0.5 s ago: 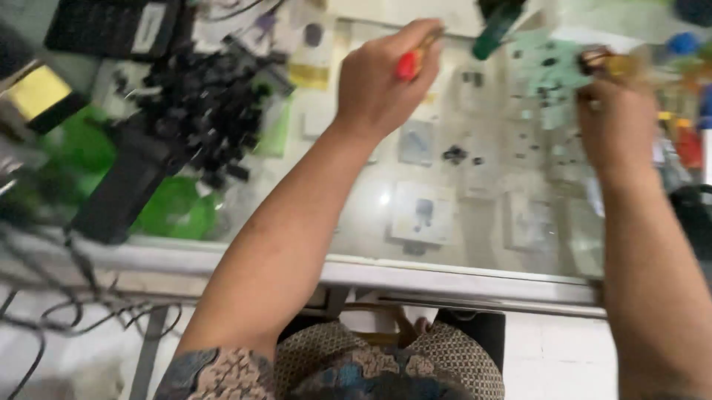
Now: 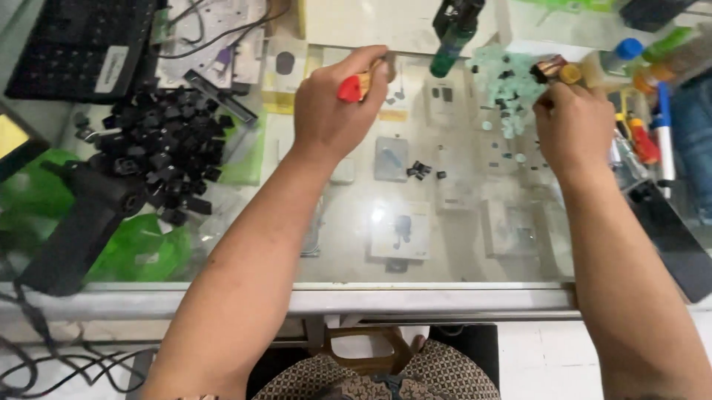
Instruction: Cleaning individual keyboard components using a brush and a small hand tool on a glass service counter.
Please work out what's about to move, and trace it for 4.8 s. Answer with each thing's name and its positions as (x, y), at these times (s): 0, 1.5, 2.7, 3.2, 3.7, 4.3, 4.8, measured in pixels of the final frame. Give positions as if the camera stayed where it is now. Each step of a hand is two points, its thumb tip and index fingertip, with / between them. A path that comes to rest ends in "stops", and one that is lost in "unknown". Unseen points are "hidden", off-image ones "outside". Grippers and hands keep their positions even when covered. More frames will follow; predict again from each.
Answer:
small black keyboard piece: hidden (526, 105) (428, 186) stops
right hand: (542, 108)/(550, 106) (526, 110)/(525, 105) (520, 109)/(518, 96) (500, 116)/(494, 102) (518, 93)/(513, 82) (474, 145)/(466, 135) (527, 95)/(526, 89)

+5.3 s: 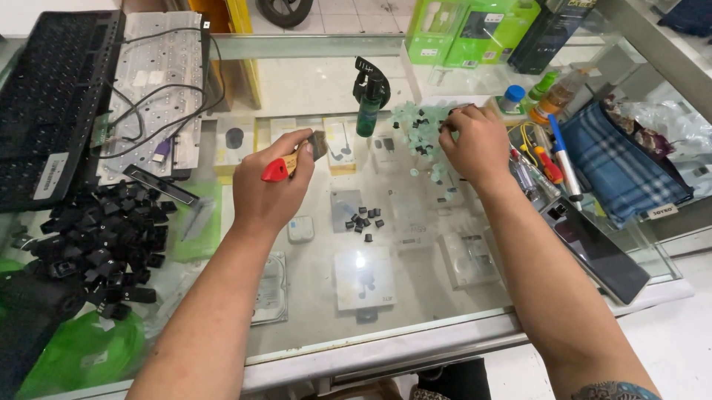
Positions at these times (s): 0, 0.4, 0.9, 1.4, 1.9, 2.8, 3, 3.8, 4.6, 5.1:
small black keyboard piece: (443, 128) (392, 184) (379, 222) stops
small black keyboard piece: hidden hidden hidden (439, 137) (417, 156) (368, 197) stops
right hand: (443, 128)/(448, 128) (396, 189)/(395, 183) (438, 146)/(435, 138) (439, 146)/(438, 131) (385, 185)/(377, 177) (427, 143)/(427, 142) (434, 142)/(430, 135) (424, 170)/(419, 164) (440, 125)/(426, 122) (473, 130)/(458, 125)

